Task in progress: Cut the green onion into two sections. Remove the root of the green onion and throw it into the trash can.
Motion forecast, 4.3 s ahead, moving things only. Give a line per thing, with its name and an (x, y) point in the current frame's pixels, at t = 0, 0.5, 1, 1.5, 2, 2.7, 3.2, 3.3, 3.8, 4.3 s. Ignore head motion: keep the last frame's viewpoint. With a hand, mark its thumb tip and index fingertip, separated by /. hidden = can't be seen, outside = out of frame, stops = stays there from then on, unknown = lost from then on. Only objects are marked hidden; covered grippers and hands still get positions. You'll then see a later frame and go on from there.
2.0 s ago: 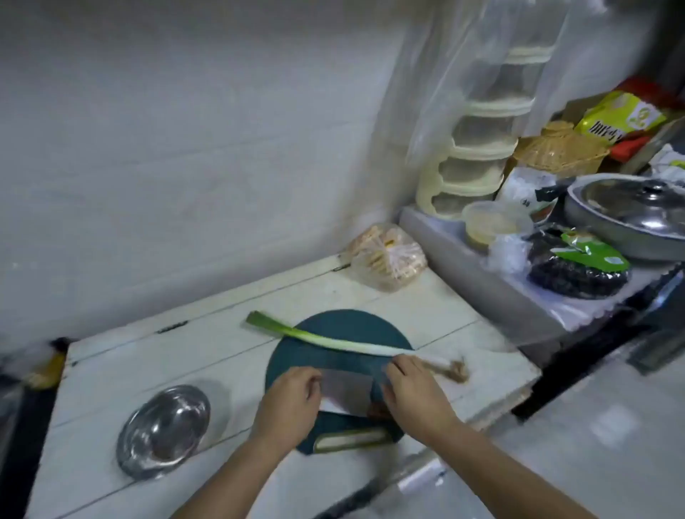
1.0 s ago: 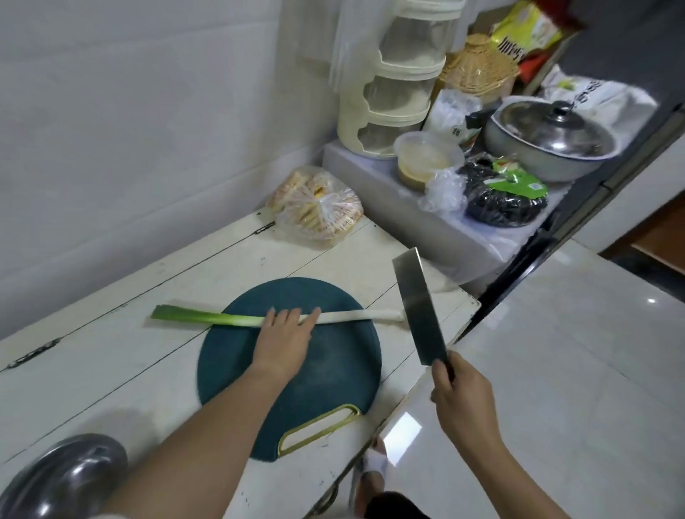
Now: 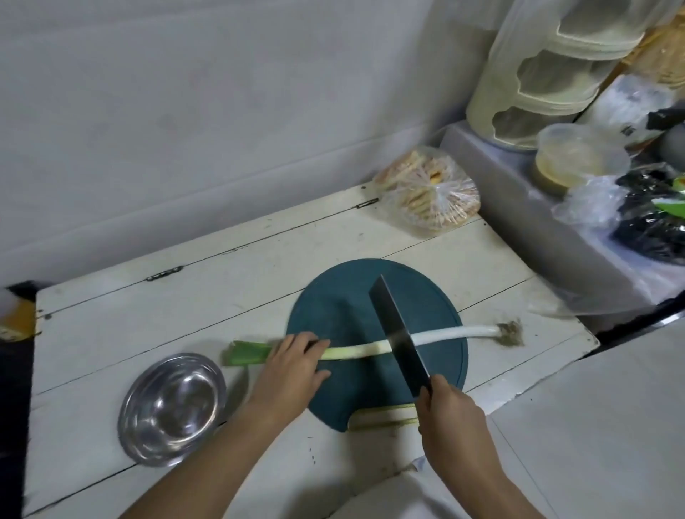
cleaver with wooden handle: (401, 340) (372, 346) (361, 317) (431, 291) (498, 303) (457, 318) (420, 336) (422, 333) (441, 322) (441, 323)
green onion with leaves: (364, 350) (353, 354) (339, 355) (282, 321) (287, 326) stops
white green onion stalk section: hidden hidden hidden (415, 336) (429, 332) (394, 346) (389, 347) stops
green onion root end: (510, 333) (504, 336) (508, 345) (508, 345) (504, 337) (442, 334) (440, 329) (440, 330) hidden hidden
left hand: (328, 373)/(326, 339) (330, 365)/(338, 346) (327, 368)/(338, 352) (293, 347)/(311, 328) (396, 350)/(408, 340) (361, 367)/(364, 361) (358, 365)/(371, 342) stops
right hand: (425, 387)/(427, 405) (420, 419)/(407, 409) (399, 380)/(391, 376) (447, 346)/(449, 359) (503, 369)/(501, 373) (482, 368)/(488, 381) (448, 391)/(451, 397) (450, 387)/(454, 394) (472, 370)/(481, 385) (470, 371)/(479, 386)

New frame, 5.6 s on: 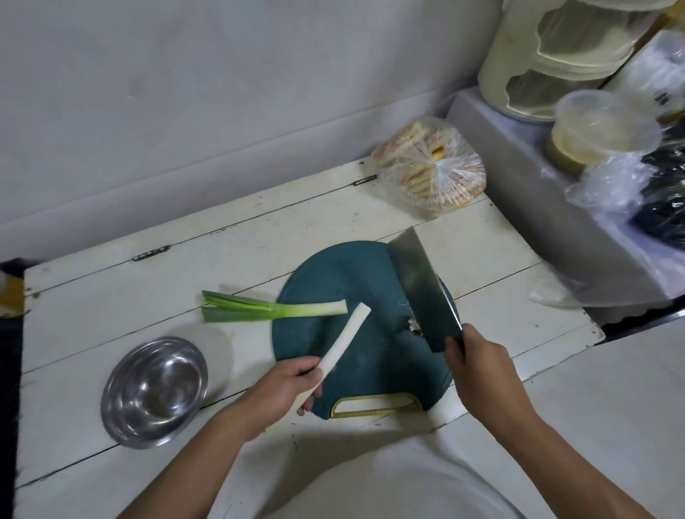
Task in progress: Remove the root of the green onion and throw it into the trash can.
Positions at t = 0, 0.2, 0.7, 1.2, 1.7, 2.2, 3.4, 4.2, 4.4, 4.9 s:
cleaver with wooden handle: (427, 294) (427, 291) (433, 289) (481, 285) (467, 292) (509, 351) (492, 347) outside outside hidden
green onion with leaves: (274, 310) (274, 310) (274, 310) (274, 310) (272, 310) (283, 299) stops
white green onion stalk section: (337, 349) (344, 353) (339, 344) (342, 335) (323, 334) (323, 308) stops
green onion root end: (414, 325) (414, 325) (414, 325) (414, 325) (414, 325) (414, 325) (397, 344) outside outside hidden
left hand: (321, 372)/(335, 375) (326, 372)/(345, 373) (320, 355)/(326, 374) (317, 352)/(325, 337) (324, 338)/(319, 297) (388, 344)/(396, 314) (401, 344)/(406, 338) outside outside unknown
right hand: (451, 338)/(460, 357) (454, 336)/(460, 354) (460, 338)/(468, 356) (505, 330)/(509, 349) (492, 337)/(495, 356) (518, 401)/(510, 419) (509, 387)/(505, 410) outside outside unknown

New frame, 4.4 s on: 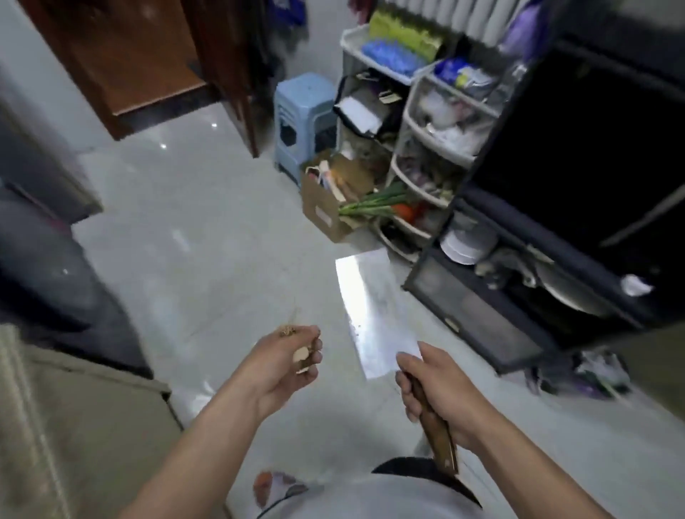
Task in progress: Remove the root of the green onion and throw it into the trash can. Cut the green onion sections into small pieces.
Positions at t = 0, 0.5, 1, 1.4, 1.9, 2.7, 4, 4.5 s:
cleaver with wooden handle: (378, 318) outside outside outside outside (360, 462) outside outside
green onion root end: (298, 346) (668, 415) (678, 403) hidden hidden hidden hidden hidden
left hand: (320, 333)/(317, 334) (677, 414)/(678, 414) (684, 400)/(684, 401) (670, 376)/(642, 382) outside outside outside outside
right hand: (399, 362)/(402, 375) outside outside outside outside (401, 474)/(412, 499) outside outside

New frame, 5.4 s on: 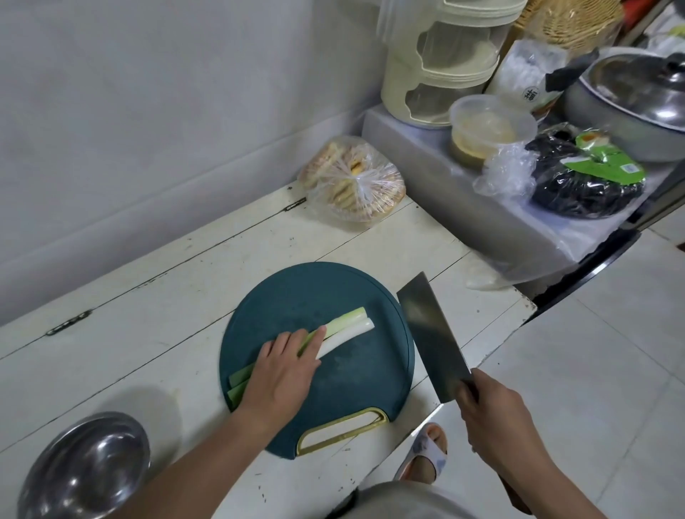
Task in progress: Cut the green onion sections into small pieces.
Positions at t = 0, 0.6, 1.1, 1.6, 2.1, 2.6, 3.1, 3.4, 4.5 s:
cleaver with wooden handle: (436, 340) (441, 316) (436, 313) (435, 318) (424, 323) (468, 310) (430, 316) (353, 324) (328, 330)
green onion with leaves: (300, 347) (302, 338) (308, 333) (308, 333) (308, 333) (308, 333) (308, 333) (294, 343) (288, 341)
left hand: (317, 363)/(318, 330) (342, 322)/(365, 294) (317, 285)/(319, 304) (301, 309)/(302, 306) (397, 320)/(402, 328) (446, 369)/(415, 394) (312, 357)/(308, 334) (301, 366)/(314, 342) (300, 366)/(314, 344)
right hand: (461, 385)/(458, 405) (463, 360)/(459, 375) (460, 355)/(457, 372) (450, 358)/(452, 381) (446, 365)/(452, 385) (485, 352)/(483, 367) (458, 360)/(462, 382) (390, 377)/(390, 386) (373, 407)/(356, 373)

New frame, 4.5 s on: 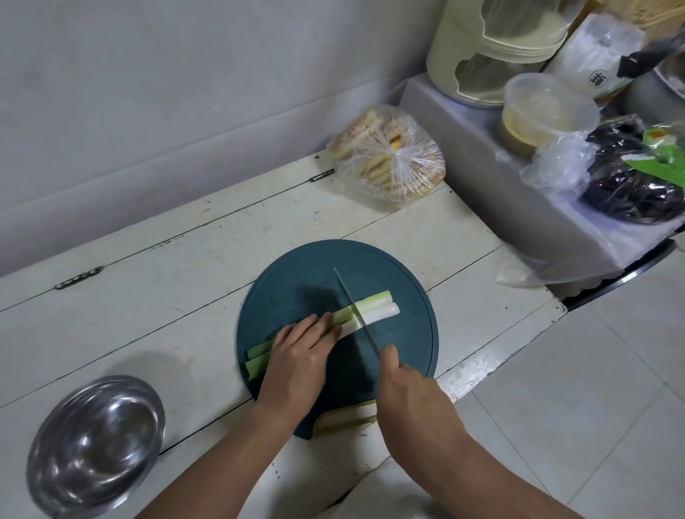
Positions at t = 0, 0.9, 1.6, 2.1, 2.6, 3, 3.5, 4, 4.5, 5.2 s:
cleaver with wooden handle: (359, 316) (351, 298) (328, 340) (319, 349) (289, 294) (303, 297) (358, 312) (324, 332) (417, 318) (460, 332)
green onion with leaves: (320, 325) (318, 334) (306, 332) (305, 330) (305, 326) (294, 338) (294, 342) (292, 343) (309, 326) (346, 308)
white green onion stalk section: (345, 329) (335, 351) (314, 351) (307, 346) (321, 326) (308, 342) (308, 342) (308, 342) (308, 342) hidden
left hand: (320, 348)/(336, 327) (323, 355)/(314, 311) (298, 364)/(292, 332) (294, 359)/(294, 333) (289, 360)/(295, 333) (271, 342)/(271, 310) (250, 349)/(249, 331) (266, 351)/(268, 329) (301, 371)/(296, 321) (339, 323)/(342, 298)
right hand: (402, 401)/(387, 365) (385, 349)/(375, 328) (377, 411)/(361, 394) (374, 419)/(353, 397) (323, 346)/(318, 329) (335, 345)/(334, 340) (383, 361)/(384, 369) (361, 380)/(359, 389) (436, 365)/(429, 367) (472, 375)/(464, 378)

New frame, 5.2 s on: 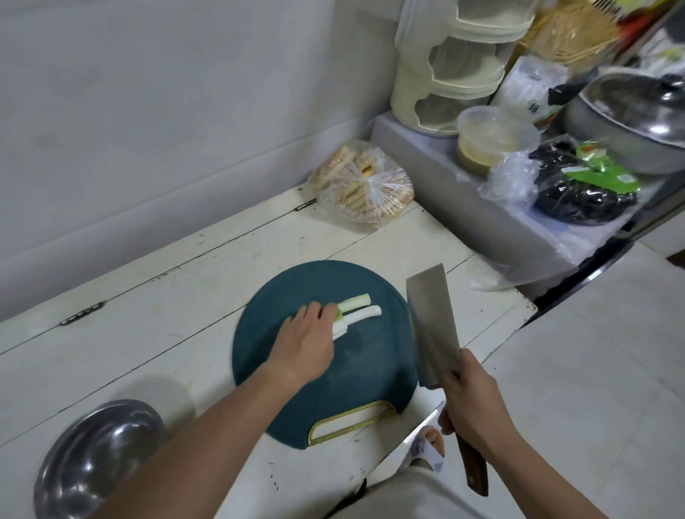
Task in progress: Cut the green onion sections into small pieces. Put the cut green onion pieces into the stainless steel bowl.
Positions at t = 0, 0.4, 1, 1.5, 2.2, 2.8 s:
cleaver with wooden handle: (435, 330) (454, 331) (455, 331) (373, 327) (325, 321) (328, 331)
green onion with leaves: (335, 320) (352, 300) (377, 301) (295, 361) (113, 446) (123, 457)
left hand: (329, 334)/(331, 311) (342, 311)/(339, 281) (363, 314)/(374, 277) (309, 353)/(299, 345) (141, 431)/(134, 412) (64, 466)/(37, 453)
right hand: (449, 368)/(442, 372) (470, 373)/(462, 375) (470, 371)/(462, 370) (390, 358)/(385, 360) (335, 351)/(337, 326) (289, 377)/(285, 357)

